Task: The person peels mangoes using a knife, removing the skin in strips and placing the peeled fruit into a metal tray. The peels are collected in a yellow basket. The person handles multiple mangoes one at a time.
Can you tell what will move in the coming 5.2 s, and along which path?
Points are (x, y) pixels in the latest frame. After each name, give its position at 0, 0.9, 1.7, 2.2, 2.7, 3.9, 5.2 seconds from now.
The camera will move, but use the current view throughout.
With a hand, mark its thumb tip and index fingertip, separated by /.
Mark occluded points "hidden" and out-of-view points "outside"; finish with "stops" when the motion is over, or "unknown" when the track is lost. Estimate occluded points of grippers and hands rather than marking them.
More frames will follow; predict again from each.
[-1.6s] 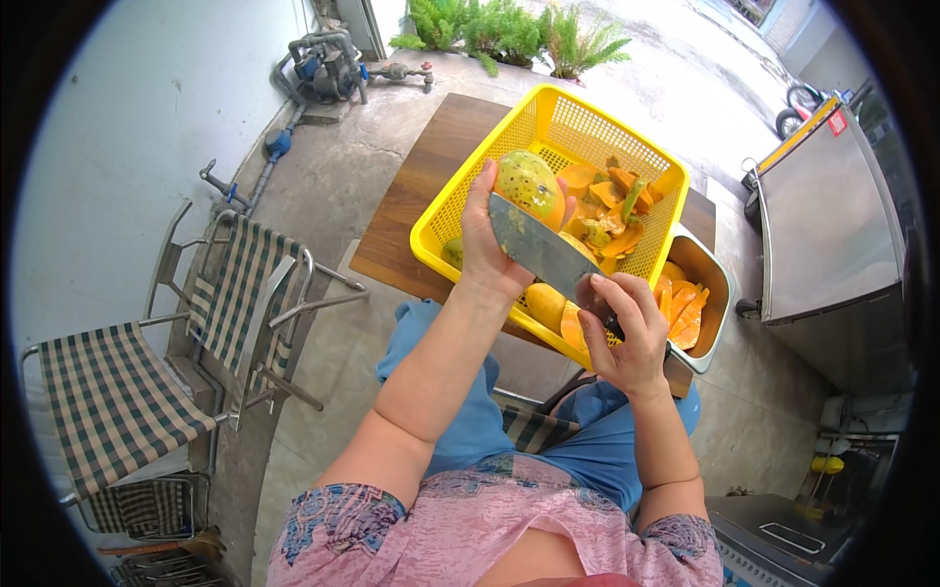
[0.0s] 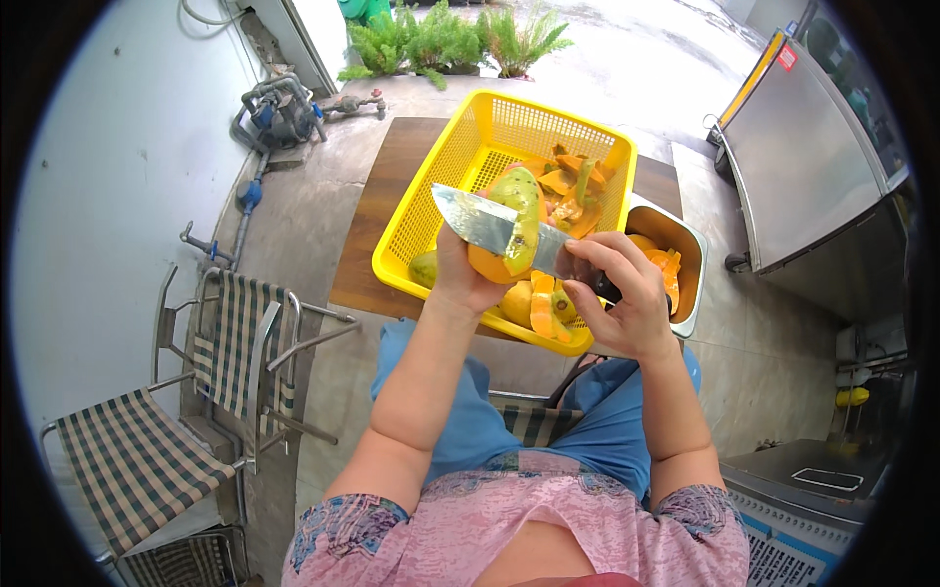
mango: (508, 223) (514, 267) (489, 217) (479, 205) (487, 203) (517, 256) (482, 201)
large knife with black handle: (535, 242) (553, 235) (640, 145) (510, 254) (513, 253) (539, 226) (546, 180)
left hand: (456, 193)/(515, 179) (479, 214)/(534, 189) (458, 184)/(491, 181) (442, 184)/(475, 175) (446, 188)/(479, 176) (496, 207)/(525, 187) (431, 188)/(472, 161)
right hand: (569, 286)/(575, 247) (596, 274)/(594, 239) (628, 164)/(607, 134) (556, 293)/(548, 257) (547, 291)/(543, 257) (587, 273)/(583, 242) (586, 241)/(581, 202)

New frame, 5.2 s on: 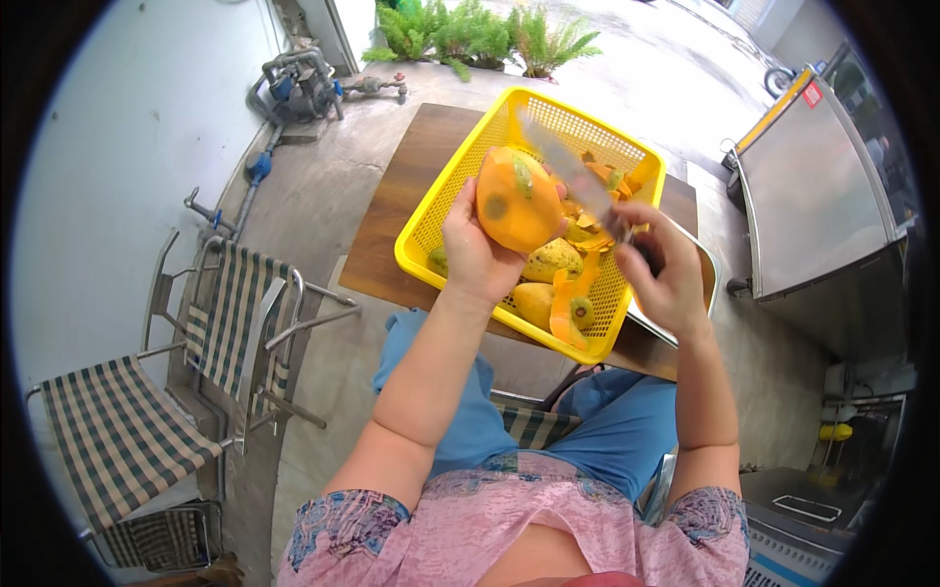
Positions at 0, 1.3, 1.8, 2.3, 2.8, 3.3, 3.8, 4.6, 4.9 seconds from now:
mango: (519, 200) (536, 226) (535, 233) (527, 221) (522, 217) (552, 207) (575, 193) (513, 189) (517, 192)
large knife with black handle: (587, 188) (561, 232) (580, 228) (661, 165) (646, 150) (616, 185) (671, 179) (631, 209) (539, 254)
left hand: (468, 179)/(512, 157) (488, 185)/(529, 163) (501, 188)/(546, 174) (488, 185)/(539, 177) (485, 179)/(532, 171) (521, 167)/(569, 168) (546, 158)/(589, 160) (466, 160)/(507, 139) (474, 167)/(508, 146)
right hand: (620, 253)/(620, 214) (599, 286)/(603, 243) (614, 278)/(615, 240) (648, 189)/(635, 149) (653, 182)/(634, 143) (628, 218)/(639, 180) (667, 196)/(675, 175) (648, 232)/(622, 206) (595, 301)/(590, 268)

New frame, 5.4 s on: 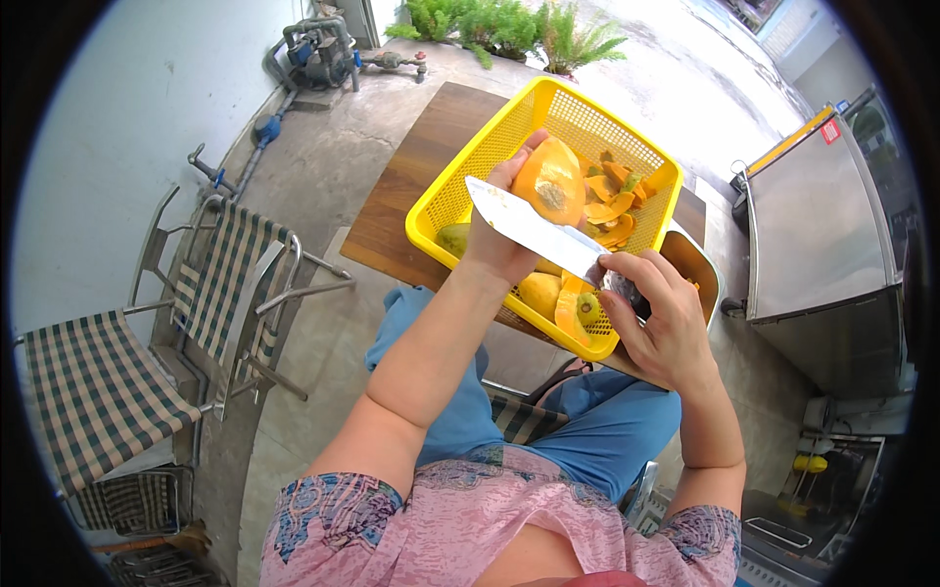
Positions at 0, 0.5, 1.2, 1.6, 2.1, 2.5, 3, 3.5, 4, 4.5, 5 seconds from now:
mango: (548, 183) (555, 199) (541, 194) (552, 173) (558, 197) (562, 206) (563, 212) (559, 222) (569, 225) (552, 181) (593, 180)
large knife with black handle: (560, 244) (571, 247) (612, 241) (662, 236) (663, 229) (590, 256) (590, 260) (602, 255) (610, 246) (664, 229) (672, 234)
left hand: (510, 153)/(546, 138) (521, 161)/(558, 148) (509, 159)/(549, 155) (482, 151)/(544, 136) (516, 162)/(572, 153) (522, 161)/(569, 156) (526, 163)/(575, 162) (538, 171)/(584, 177) (546, 174)/(590, 181) (530, 143)/(567, 151) (547, 172)/(595, 135)
right hand: (604, 296)/(609, 264) (614, 294)/(617, 265) (654, 305)/(651, 277) (678, 267)/(658, 247) (665, 281)/(662, 253) (616, 318)/(628, 282) (618, 320)/(631, 284) (626, 310)/(635, 281) (633, 294)/(638, 268) (671, 249)/(666, 243) (690, 234)/(668, 234)

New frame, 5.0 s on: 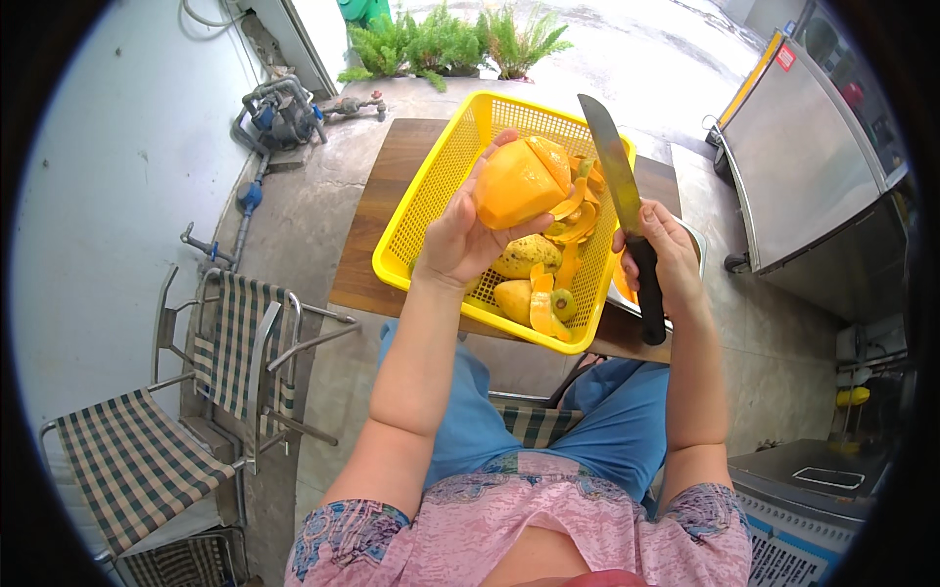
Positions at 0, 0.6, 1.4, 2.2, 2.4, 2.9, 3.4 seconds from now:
mango: (521, 182) (505, 180) (497, 188) (494, 195) stops
large knife with black handle: (627, 210) (625, 234) (604, 232) (528, 265) (528, 258) (529, 258) (533, 264)
left hand: (467, 189)/(520, 138) (455, 207)/(530, 153) (462, 163)/(510, 142) (459, 170)/(502, 165) (457, 169)/(502, 164) (457, 171)/(501, 164) (466, 171)/(505, 157)
right hand: (645, 205)/(625, 211) (645, 238)/(622, 236) (628, 275)/(610, 248) (560, 298)/(555, 267) stops

